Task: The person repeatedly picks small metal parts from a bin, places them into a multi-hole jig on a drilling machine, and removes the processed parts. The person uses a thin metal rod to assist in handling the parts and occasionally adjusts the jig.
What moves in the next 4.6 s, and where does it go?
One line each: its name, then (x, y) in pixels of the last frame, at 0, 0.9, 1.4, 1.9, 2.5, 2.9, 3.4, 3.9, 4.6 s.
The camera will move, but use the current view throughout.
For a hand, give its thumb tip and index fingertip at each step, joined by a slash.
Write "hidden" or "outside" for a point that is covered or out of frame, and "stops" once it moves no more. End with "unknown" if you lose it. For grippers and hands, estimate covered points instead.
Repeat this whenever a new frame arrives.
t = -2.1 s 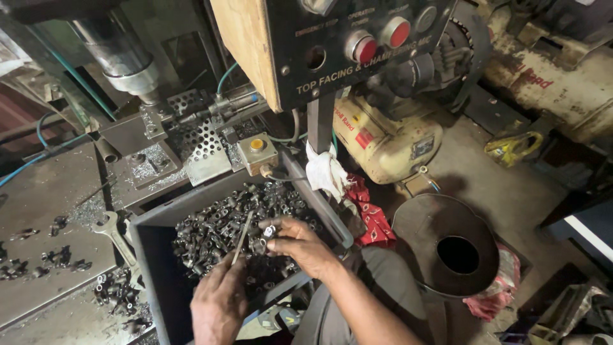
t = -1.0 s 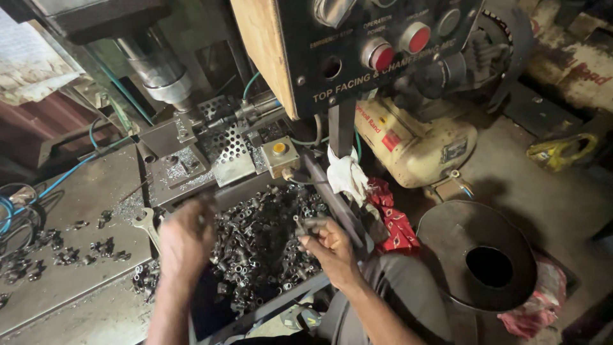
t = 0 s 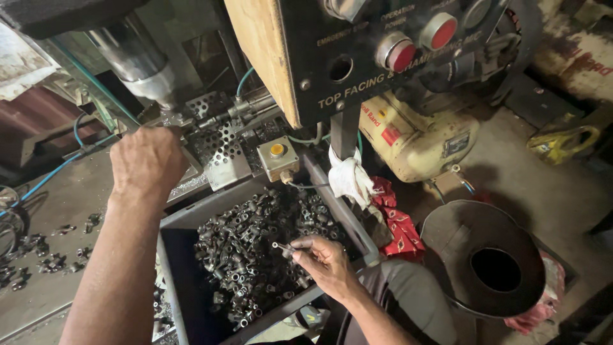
thin metal rod tool: (188, 133) (194, 218) (194, 213) (194, 214) (194, 213) (195, 212) (193, 215) (194, 213) (189, 216)
small metal rocker part: (283, 248) (253, 218) (218, 131) (212, 129) (195, 117) (195, 117) hidden hidden hidden
left hand: (167, 147)/(165, 152) (193, 236)/(190, 221) (192, 233)/(189, 218) (193, 236)/(190, 218) (192, 231)/(189, 218) (193, 231)/(190, 220) (193, 241)/(189, 219) (192, 237)/(191, 220) (189, 234)/(190, 222)
right hand: (295, 256)/(292, 246) (271, 212)/(268, 205) (236, 127)/(237, 124) (235, 128)/(238, 126) (221, 134)/(223, 124) (269, 155)/(273, 134) (266, 160)/(272, 121) (300, 195)/(260, 174) (335, 213)/(321, 206)

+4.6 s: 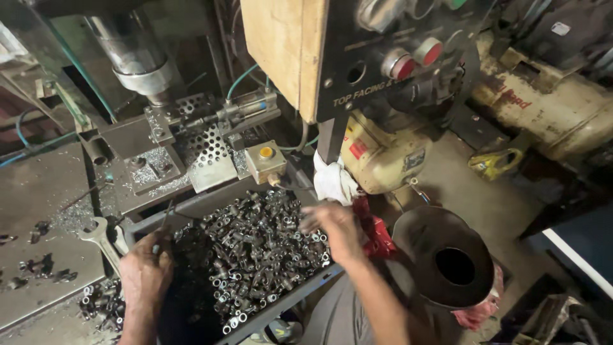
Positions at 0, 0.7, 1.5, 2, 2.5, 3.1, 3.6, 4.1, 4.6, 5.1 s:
thin metal rod tool: (165, 221) (69, 292) (87, 313) (74, 318) (246, 258) (234, 230) (159, 142) (173, 129) (150, 142) (161, 218)
small metal rocker part: hidden hidden hidden (95, 329) (263, 256) (277, 251) (277, 246) (274, 244) (276, 242) (275, 234)
left hand: (164, 240)/(165, 228) (93, 300)/(86, 295) (120, 309)/(109, 301) (102, 318)/(91, 315) (252, 263)/(242, 254) (242, 232)/(237, 218) (150, 150)/(156, 148) (152, 141)/(149, 147) (151, 148)/(153, 143) (158, 235)/(152, 229)
right hand: (319, 215)/(304, 210) (275, 257)/(275, 242) (285, 246)/(287, 222) (284, 244)/(286, 218) (274, 261)/(271, 228) (275, 260)/(273, 244) (277, 254)/(276, 239) (281, 249)/(280, 245) (284, 242)/(283, 240) (285, 233)/(282, 228)

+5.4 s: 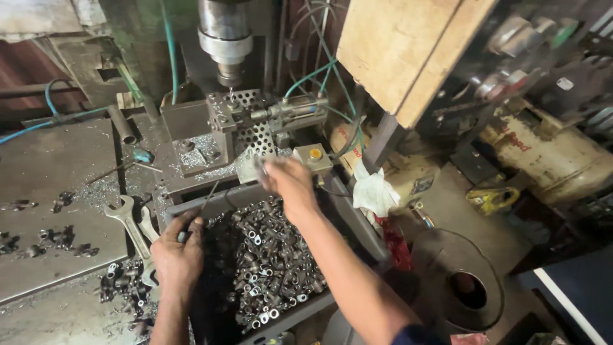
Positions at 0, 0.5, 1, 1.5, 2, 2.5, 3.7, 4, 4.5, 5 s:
thin metal rod tool: (204, 203) (205, 204) (205, 203) (205, 205) (204, 205) (81, 275) (99, 283) (98, 287) hidden hidden
small metal rocker part: (261, 171) (247, 125) (236, 111) (236, 111) hidden hidden hidden hidden hidden hidden
left hand: (199, 221)/(192, 213) (200, 220)/(195, 212) (199, 219)/(195, 209) (201, 219)/(196, 209) (200, 222)/(196, 209) (103, 282)/(97, 285) (133, 296)/(124, 289) (134, 298)/(126, 292) (128, 299)/(122, 293) (166, 281)/(163, 271)
right hand: (270, 168)/(268, 165) (256, 125)/(257, 126) (272, 149)/(274, 135) (308, 176)/(316, 157) (302, 270)/(302, 256) (304, 268)/(303, 257) (310, 264)/(311, 258) (300, 273)/(309, 240) (296, 275)/(297, 254) (296, 275)/(296, 252)

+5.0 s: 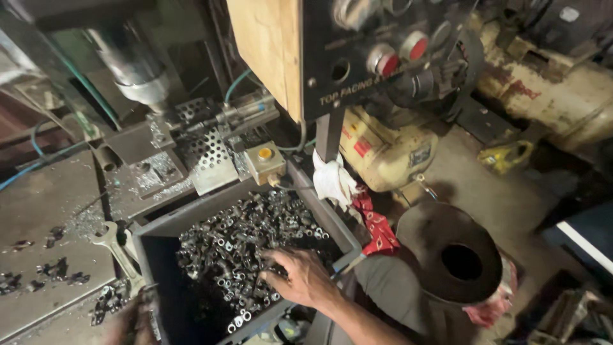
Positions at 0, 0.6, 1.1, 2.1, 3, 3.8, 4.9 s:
thin metal rod tool: hidden (241, 258) (164, 143) (170, 134) (174, 213) (176, 210) (178, 210)
small metal rocker part: (147, 295) (261, 253) (278, 243) (266, 251) (264, 223) (205, 121) (153, 129)
left hand: (151, 296)/(148, 287) (250, 258)/(248, 246) (148, 150)/(150, 148) (159, 140)/(155, 138) (170, 232)/(166, 226) stops
right hand: (263, 275)/(262, 253) (274, 267)/(272, 252) (280, 257)/(277, 241) (277, 259)/(275, 251) (271, 223)/(269, 217) (206, 120)/(207, 124) (250, 149)/(257, 126)

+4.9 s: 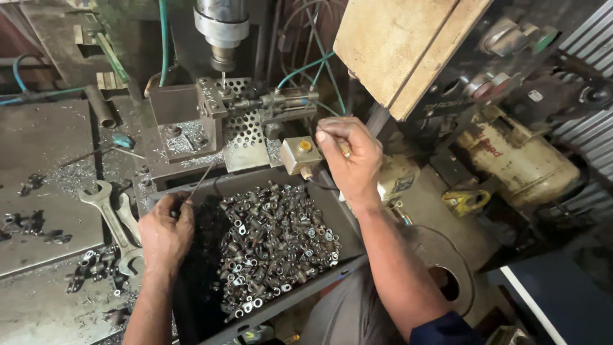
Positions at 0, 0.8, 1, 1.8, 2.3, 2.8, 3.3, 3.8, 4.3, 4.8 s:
thin metal rod tool: (198, 184) (182, 186) (152, 204) (46, 267) (18, 290) (253, 219) (286, 231) (226, 241) (207, 119) (223, 103)
small metal rocker part: hidden hidden hidden (73, 286) (62, 288) (277, 245) (293, 245) (305, 240) stops
left hand: (187, 202)/(184, 195) (169, 205)/(163, 196) (94, 259)/(61, 253) (86, 295)/(73, 280) (68, 289)/(59, 288) (263, 261)/(258, 248) (278, 282)/(284, 250) (231, 241)/(230, 236) (197, 122)/(193, 120) (203, 108)/(197, 113)
right hand: (313, 139)/(326, 120) (285, 262)/(295, 229) (285, 260)/(291, 232) (291, 259)/(292, 253) (284, 265)/(285, 257) (282, 255)/(276, 242) (284, 262)/(280, 242) (296, 253)/(292, 236) (302, 248)/(300, 240) (302, 252)/(300, 246)

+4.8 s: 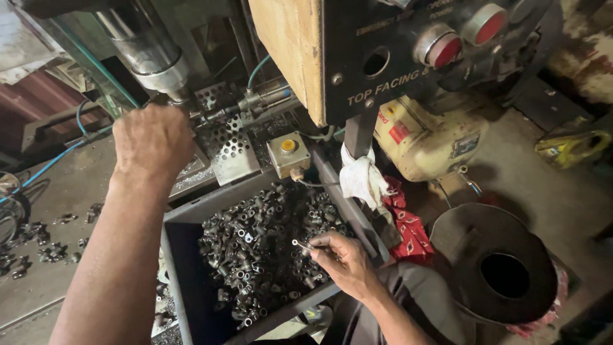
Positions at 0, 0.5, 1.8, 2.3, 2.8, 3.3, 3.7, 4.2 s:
thin metal rod tool: (194, 117) hidden (202, 195) (198, 199) (200, 199) (205, 198) (172, 236) (149, 262)
small metal rocker part: (303, 245) (303, 244) (226, 137) (225, 112) (207, 103) hidden hidden hidden
left hand: (172, 129)/(171, 134) (178, 129)/(176, 130) (193, 216)/(192, 205) (193, 214)/(193, 204) (194, 214)/(194, 205) (202, 222)/(203, 203) (173, 236)/(168, 225) (165, 284)/(161, 274)
right hand: (313, 254)/(312, 246) (316, 251)/(314, 243) (246, 138)/(247, 133) (234, 111)/(236, 107) (288, 150)/(292, 133) (292, 236)/(318, 185) (291, 267)/(302, 231) (290, 266)/(296, 228)

